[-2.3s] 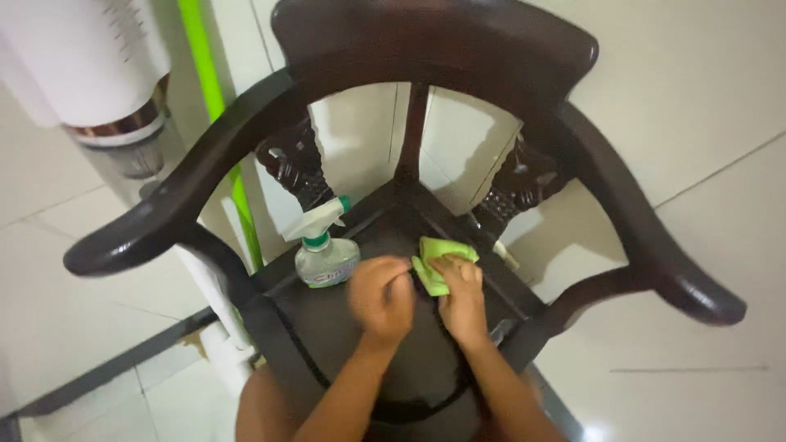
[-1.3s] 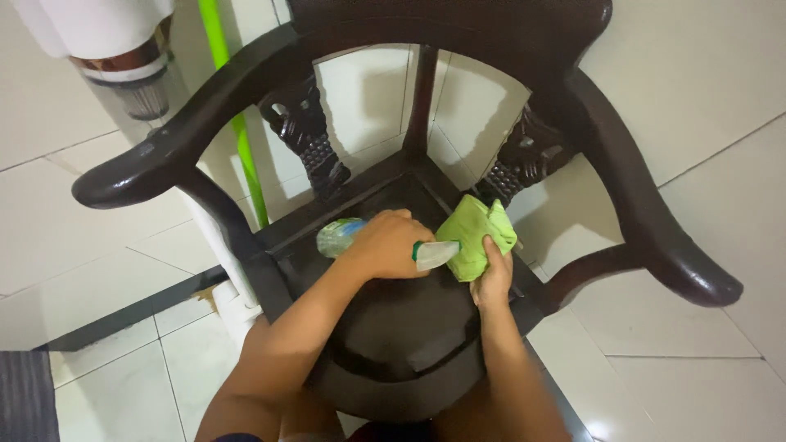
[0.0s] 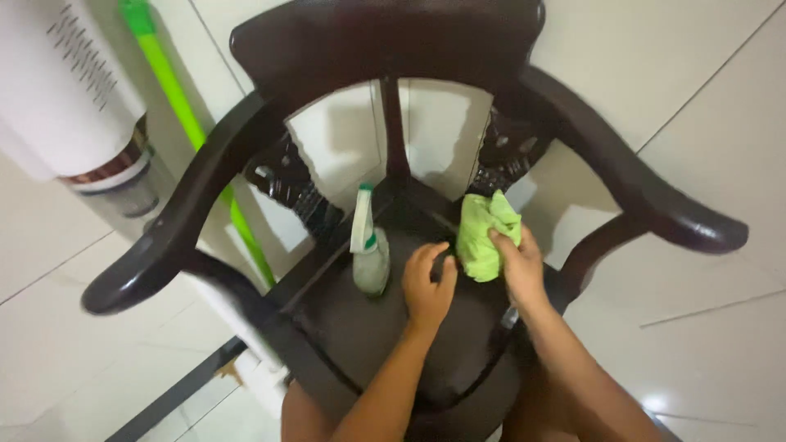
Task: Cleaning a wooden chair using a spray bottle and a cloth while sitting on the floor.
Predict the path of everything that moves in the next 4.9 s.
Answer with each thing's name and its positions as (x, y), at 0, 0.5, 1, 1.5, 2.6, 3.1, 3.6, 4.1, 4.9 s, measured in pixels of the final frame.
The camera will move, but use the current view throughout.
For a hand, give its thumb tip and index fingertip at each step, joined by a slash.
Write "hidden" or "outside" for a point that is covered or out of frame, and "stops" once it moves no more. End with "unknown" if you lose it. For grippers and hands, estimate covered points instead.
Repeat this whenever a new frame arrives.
green cleaning cloth: (486, 235) (499, 168) (510, 140) (479, 224) (522, 148) (507, 149) (481, 205) (493, 178) (478, 230)
right hand: (497, 229)/(503, 215) (480, 188)/(471, 172) (507, 165)/(497, 138) (464, 238)/(453, 224) (517, 176)/(512, 149) (488, 167)/(475, 141) (480, 219)/(469, 202) (481, 205)/(472, 174) (468, 252)/(462, 221)

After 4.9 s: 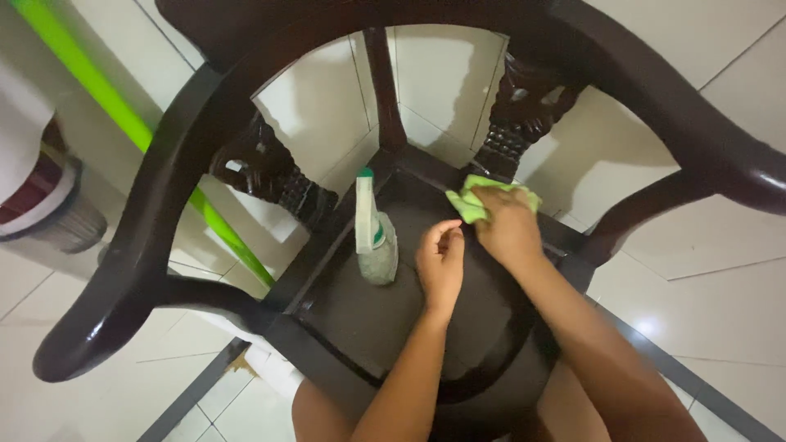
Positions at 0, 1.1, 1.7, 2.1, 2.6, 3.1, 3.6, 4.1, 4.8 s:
green cleaning cloth: (491, 199) (518, 217) (513, 108) (481, 182) (534, 85) (542, 94) (497, 198) (499, 204) (463, 197)
left hand: (459, 235)/(462, 225) (460, 232)/(463, 223) (459, 234)/(460, 224) (459, 235)/(462, 225) (462, 234)/(464, 226) (459, 236)/(462, 226) (459, 235)/(462, 226) (460, 236)/(463, 226) (574, 386)/(581, 364)
right hand: (483, 224)/(473, 190) (516, 247)/(501, 212) (516, 141)/(501, 102) (478, 203)/(459, 177) (521, 108)/(515, 86) (535, 117)/(532, 85) (492, 223)/(474, 194) (497, 232)/(480, 199) (461, 225)/(444, 192)

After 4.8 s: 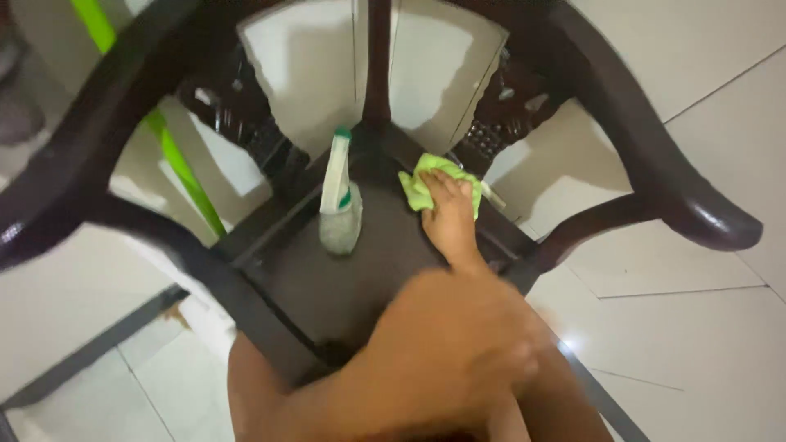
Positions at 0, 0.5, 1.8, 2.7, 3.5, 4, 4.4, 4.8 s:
clear spray bottle with white and green trigger: (340, 204) (340, 204) (357, 217) (396, 218) (415, 226) stops
green cleaning cloth: (440, 183) (441, 178) (466, 174) (454, 179) (494, 227) (590, 236) (566, 251) (601, 236)
left hand: (510, 364)/(520, 345) outside (446, 221)/(427, 202) (419, 200)/(405, 185) (495, 278)/(493, 266) (509, 281)/(517, 261) (501, 279)/(508, 266) (499, 279)/(504, 267)
right hand: (432, 210)/(422, 174) (429, 205)/(421, 171) (491, 170)/(471, 156) (473, 178)/(458, 162) (500, 245)/(514, 215) (560, 242)/(576, 230) (542, 263)/(551, 243) (573, 246)/(590, 229)

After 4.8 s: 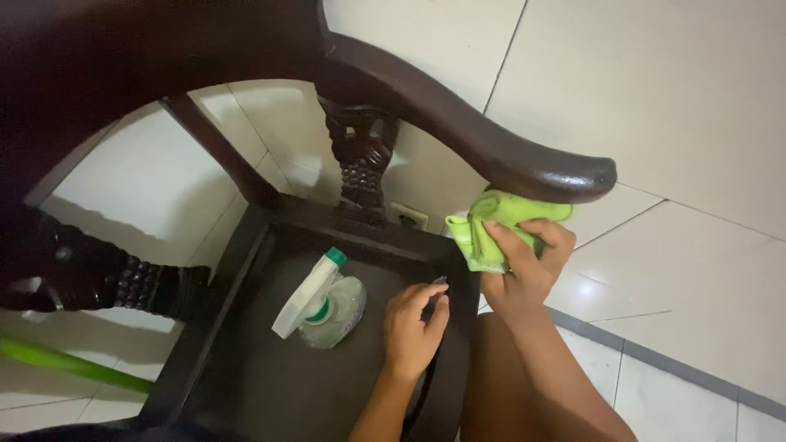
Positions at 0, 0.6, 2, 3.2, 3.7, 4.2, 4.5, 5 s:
green cleaning cloth: (504, 226) (489, 248) (498, 240) (496, 240) (475, 260) (472, 252) (532, 238) (496, 258)
left hand: (445, 303)/(444, 288) (435, 296)/(437, 285) stops
right hand: (486, 245)/(489, 225) (474, 265)/(472, 247) (494, 269)/(490, 243) (485, 249)/(486, 246) (469, 281)/(456, 266) (472, 276)/(456, 261) (523, 256)/(535, 236) (493, 277)/(499, 244)

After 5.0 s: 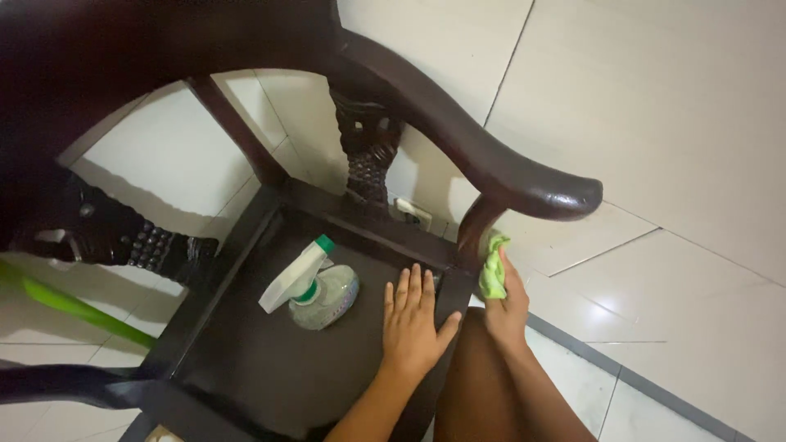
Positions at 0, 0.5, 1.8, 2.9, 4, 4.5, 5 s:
green cleaning cloth: (494, 266) (500, 249) (483, 241) (491, 245) (483, 276) (480, 278) (405, 321)
left hand: (456, 315)/(425, 274) (457, 314)/(426, 275) (456, 320)/(426, 276) (457, 320)/(428, 277) (459, 318)/(430, 277) (457, 320)/(428, 278) (319, 336)/(246, 341)
right hand: (488, 285)/(498, 253) (489, 256)/(525, 224) (474, 252)/(485, 230) (475, 252)/(498, 239) (470, 298)/(473, 272) (465, 301)/(473, 272) (403, 360)/(370, 329)

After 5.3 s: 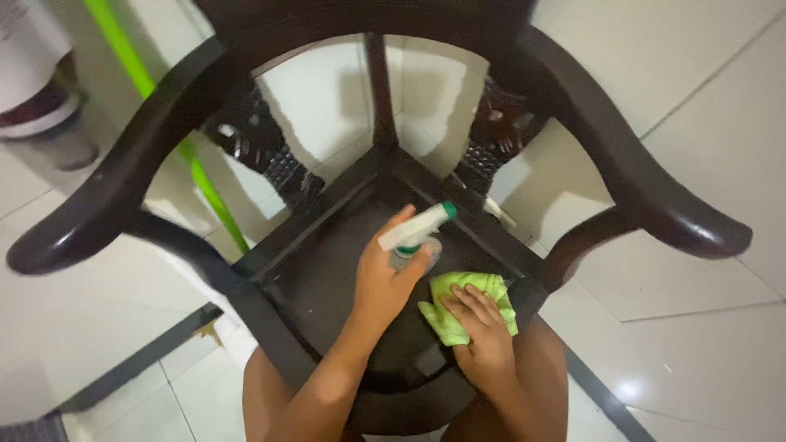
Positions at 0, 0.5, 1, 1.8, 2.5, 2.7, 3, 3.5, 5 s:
clear spray bottle with white and green trigger: (414, 244) (330, 373) (291, 417) (259, 393) (219, 428) (216, 422) (227, 413) (222, 417) (208, 421)
green cleaning cloth: (468, 306) (470, 307) (403, 306) (406, 273) (352, 334) (330, 322) (287, 281) (278, 308) (394, 375)
left hand: (427, 254)/(411, 213) (360, 370)/(354, 339) (338, 384)/(336, 367) (265, 387)/(258, 362) (211, 413)/(191, 404) (205, 408)/(186, 398) (216, 403)/(195, 397) (210, 403)/(190, 398) (189, 411)/(159, 406)
right hand: (460, 337)/(444, 300) (464, 339)/(452, 305) (425, 306)/(411, 282) (422, 299)/(411, 258) (366, 374)/(334, 366) (347, 356)/(307, 349) (280, 314)/(255, 294) (284, 337)/(254, 320) (410, 411)/(368, 395)

